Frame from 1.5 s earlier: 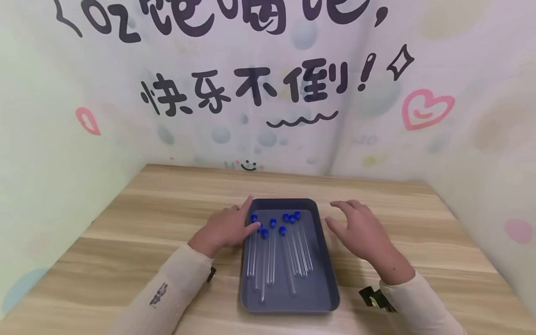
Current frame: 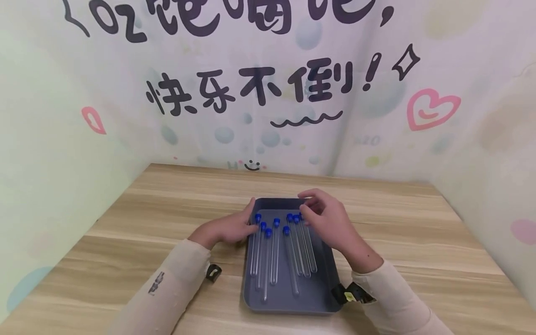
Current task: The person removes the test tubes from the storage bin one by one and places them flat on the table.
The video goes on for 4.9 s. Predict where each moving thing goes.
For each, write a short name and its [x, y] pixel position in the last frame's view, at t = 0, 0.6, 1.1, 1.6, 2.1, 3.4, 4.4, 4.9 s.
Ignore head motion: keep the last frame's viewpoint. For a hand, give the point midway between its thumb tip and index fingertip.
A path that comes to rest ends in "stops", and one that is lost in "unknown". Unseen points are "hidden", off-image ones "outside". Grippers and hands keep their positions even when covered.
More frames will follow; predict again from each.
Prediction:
right hand: [297, 202] [289, 216] [290, 223] [292, 222] [294, 220] [292, 222] [290, 225] [292, 219]

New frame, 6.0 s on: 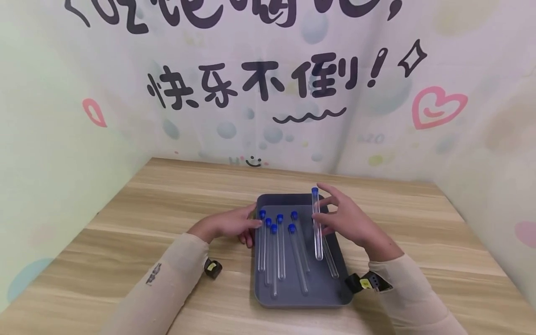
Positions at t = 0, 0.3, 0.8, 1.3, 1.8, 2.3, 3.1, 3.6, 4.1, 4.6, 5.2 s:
clear test tube with blue cap: [317, 223] [321, 221] [325, 218] [332, 216] [338, 218] [340, 222] [341, 229] stops
right hand: [314, 199] [318, 197] [323, 196] [329, 195] [333, 198] [335, 205] [335, 213] [334, 214] [334, 215] [333, 204] [323, 194]

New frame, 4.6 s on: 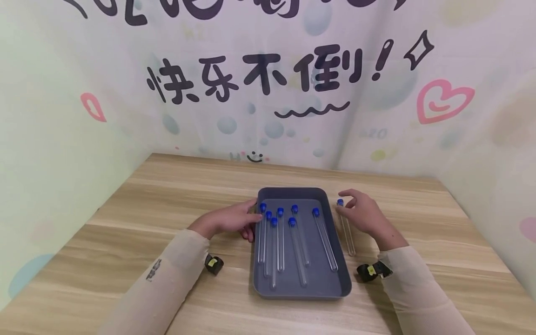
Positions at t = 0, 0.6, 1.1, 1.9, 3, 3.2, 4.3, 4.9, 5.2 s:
right hand: [336, 200] [326, 190] [317, 190] [305, 197] [296, 195] [294, 199] [294, 210] [292, 214] [291, 214]

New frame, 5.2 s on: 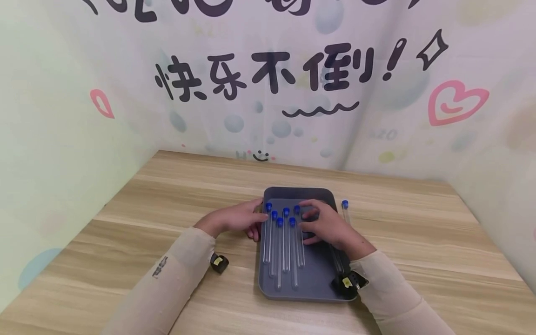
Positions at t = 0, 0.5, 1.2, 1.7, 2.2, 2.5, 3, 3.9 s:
clear test tube with blue cap: [300, 236] [299, 236] [298, 236] [298, 236] [299, 236] [299, 236] [299, 230] [306, 222]
right hand: [298, 214] [297, 215] [295, 217] [293, 219] [295, 214] [295, 214] [297, 207] [303, 198]

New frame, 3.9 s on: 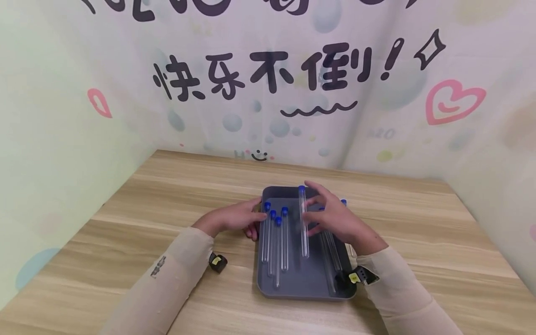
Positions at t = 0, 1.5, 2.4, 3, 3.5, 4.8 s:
clear test tube with blue cap: [304, 221] [317, 214] [318, 214] stops
right hand: [302, 197] [315, 190] [316, 191] stops

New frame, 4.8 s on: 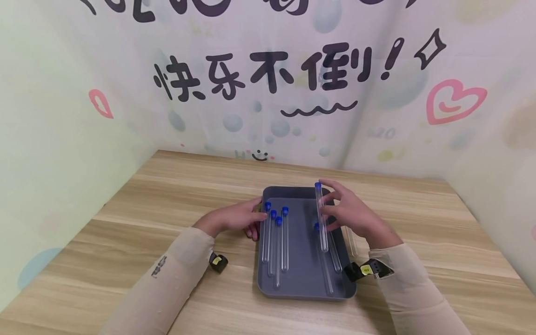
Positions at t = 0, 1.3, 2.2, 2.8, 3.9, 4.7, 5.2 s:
clear test tube with blue cap: [322, 217] [341, 219] [354, 222] [358, 226] [358, 231] stops
right hand: [318, 194] [338, 196] [350, 198] [353, 205] [349, 213] [349, 214] [352, 205]

